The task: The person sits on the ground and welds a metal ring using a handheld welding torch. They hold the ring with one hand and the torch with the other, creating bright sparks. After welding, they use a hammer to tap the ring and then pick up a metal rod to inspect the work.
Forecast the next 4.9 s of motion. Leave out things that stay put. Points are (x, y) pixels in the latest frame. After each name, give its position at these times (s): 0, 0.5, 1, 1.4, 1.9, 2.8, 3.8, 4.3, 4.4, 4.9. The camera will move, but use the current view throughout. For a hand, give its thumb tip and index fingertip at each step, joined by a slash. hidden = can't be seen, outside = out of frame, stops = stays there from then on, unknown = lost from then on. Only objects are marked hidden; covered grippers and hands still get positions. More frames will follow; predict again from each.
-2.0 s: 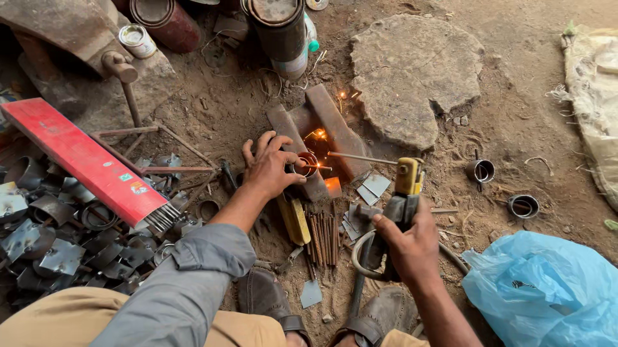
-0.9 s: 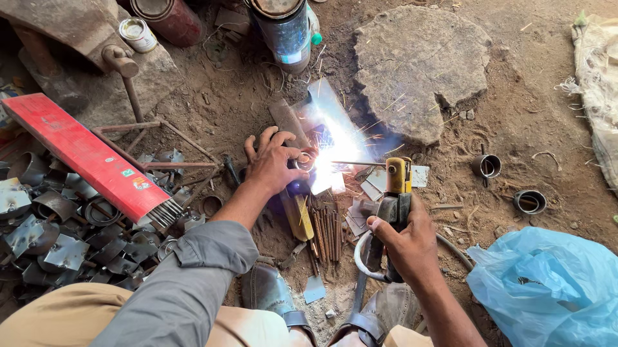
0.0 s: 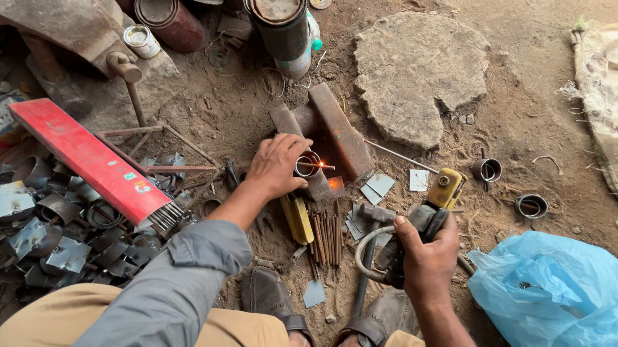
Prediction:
yellow and black welding electrode holder: (433, 212) (439, 209) (430, 210) (438, 206) (450, 205) (442, 204) (399, 223) (394, 226) (394, 227) (386, 227)
metal ring with cross pin: (307, 164) (302, 156) (284, 150) hidden hidden (308, 158) (309, 162) stops
left hand: (305, 184)/(310, 141) (313, 169)/(291, 153) (289, 151)/(290, 150) (331, 162)/(328, 164) (344, 185)/(342, 185) (298, 170)/(287, 176) (307, 176)/(304, 171) (304, 185)/(304, 175) (301, 188)/(302, 176) (297, 193)/(304, 176)
right hand: (400, 218)/(419, 212) (403, 216)/(422, 211) (395, 217)/(414, 213) (402, 212)/(421, 208) (413, 211)/(433, 205) (404, 211)/(425, 206) (364, 235)/(385, 225) (360, 241)/(380, 231) (359, 240)/(379, 233) (354, 239)/(372, 231)

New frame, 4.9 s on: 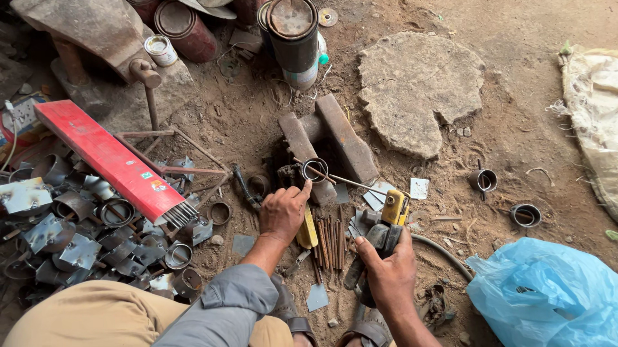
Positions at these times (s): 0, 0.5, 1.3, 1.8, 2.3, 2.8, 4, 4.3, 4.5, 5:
yellow and black welding electrode holder: (390, 228) (394, 226) (396, 220) (391, 220) (392, 221) (395, 218) (411, 218) (394, 220) (390, 219) (388, 219)
left hand: (303, 197)/(310, 181) (301, 196)/(310, 181) (303, 198)/(310, 182) (303, 201)/(308, 185) (297, 202)/(298, 193) (304, 197)/(312, 182) (303, 196)/(304, 185) (302, 192)/(302, 194) stops
right hand: (361, 239)/(377, 233) (367, 233)/(382, 228) (369, 232)/(382, 225) (364, 231)/(377, 223) (364, 233)/(376, 222) (368, 232)/(386, 222) (379, 225)/(398, 220) (365, 233)/(386, 224) (363, 232)/(381, 223) (361, 234)/(376, 225)

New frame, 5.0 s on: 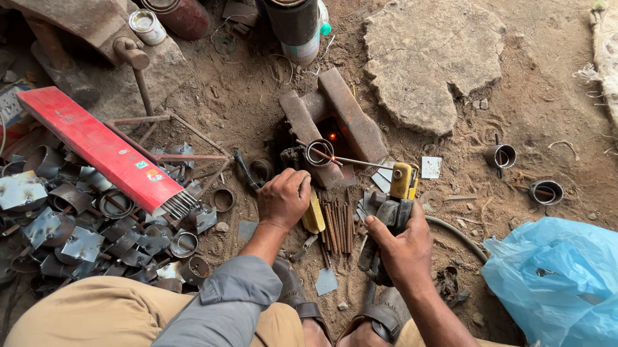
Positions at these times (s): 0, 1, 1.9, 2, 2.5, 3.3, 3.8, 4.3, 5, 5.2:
yellow and black welding electrode holder: (400, 203) (447, 218) (445, 250) (447, 252) stops
left hand: (307, 177)/(305, 178) (311, 168)/(308, 164) (308, 173)/(303, 174) (310, 171)/(306, 170) (328, 217)/(326, 194) (314, 253)/(317, 222) (359, 240)/(366, 229) (365, 266)/(361, 256) (361, 279)/(369, 268) (366, 268)/(362, 262)
right hand: (370, 220)/(386, 210) (423, 216)/(432, 215) (444, 236)/(444, 235) (442, 239)/(445, 239) (468, 206)/(503, 197) outside/(552, 295) (339, 270)/(327, 235) (331, 283)/(327, 243) (321, 286)/(308, 255) (326, 278)/(315, 240)

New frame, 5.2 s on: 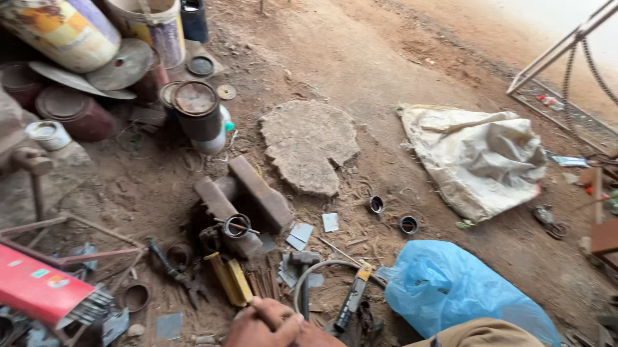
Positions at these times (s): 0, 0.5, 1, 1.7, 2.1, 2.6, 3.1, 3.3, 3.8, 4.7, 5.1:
left hand: (294, 319)/(290, 317) (289, 296)/(266, 249) (298, 320)/(289, 273) (291, 313)/(311, 304) (296, 309)/(317, 309) (297, 308)/(314, 306) (275, 296)/(302, 298) (279, 296)/(305, 299) (264, 304)/(302, 294) (273, 292)/(269, 271) (274, 294)/(270, 273)
right hand: (260, 338)/(244, 305) (286, 302)/(293, 264) (285, 306)/(278, 266) (275, 320)/(255, 300) (271, 321)/(251, 310) (271, 317)/(252, 314) (277, 312)/(255, 310) (277, 316)/(256, 310) (272, 317)/(253, 311) (284, 292)/(292, 259) (281, 296)/(291, 260)

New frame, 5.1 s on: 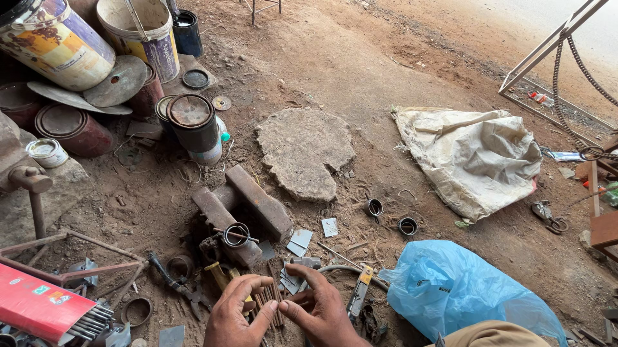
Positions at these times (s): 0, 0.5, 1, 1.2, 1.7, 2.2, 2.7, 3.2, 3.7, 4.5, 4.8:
left hand: (275, 301)/(270, 281) (276, 304)/(272, 279) (277, 306)/(275, 279) (275, 307)/(274, 279) (275, 300)/(271, 278) (275, 306)/(277, 280) (272, 318)/(281, 289) (270, 319)/(281, 290) (265, 320)/(277, 296) (276, 313)/(277, 290) (270, 313)/(278, 283)
right hand: (281, 302)/(290, 267) (280, 303)/(289, 267) (278, 307)/(288, 268) (278, 309)/(287, 269) (317, 267)/(328, 233) (283, 302)/(291, 260) (279, 313)/(287, 265) (277, 314)/(287, 267) (277, 317)/(285, 269) (275, 314)/(284, 270) (277, 312)/(286, 267)

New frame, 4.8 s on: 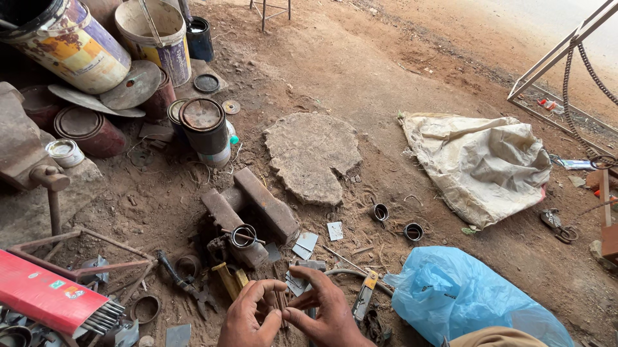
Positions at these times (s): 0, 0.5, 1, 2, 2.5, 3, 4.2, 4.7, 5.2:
left hand: (276, 314)/(284, 285) (275, 319)/(286, 295) (277, 314)/(290, 291) (214, 290)/(213, 272) (183, 296)/(176, 275) (193, 299)/(187, 278) (187, 302)/(181, 282) (195, 302)/(188, 283) (193, 303)/(187, 284)
right hand: (283, 312)/(292, 269) (283, 315)/(293, 270) (284, 317)/(292, 272) (309, 282)/(314, 254) (283, 323)/(283, 304) (272, 319)/(282, 317) (266, 245)/(268, 247) (263, 238)/(265, 241) (268, 245)/(262, 248)

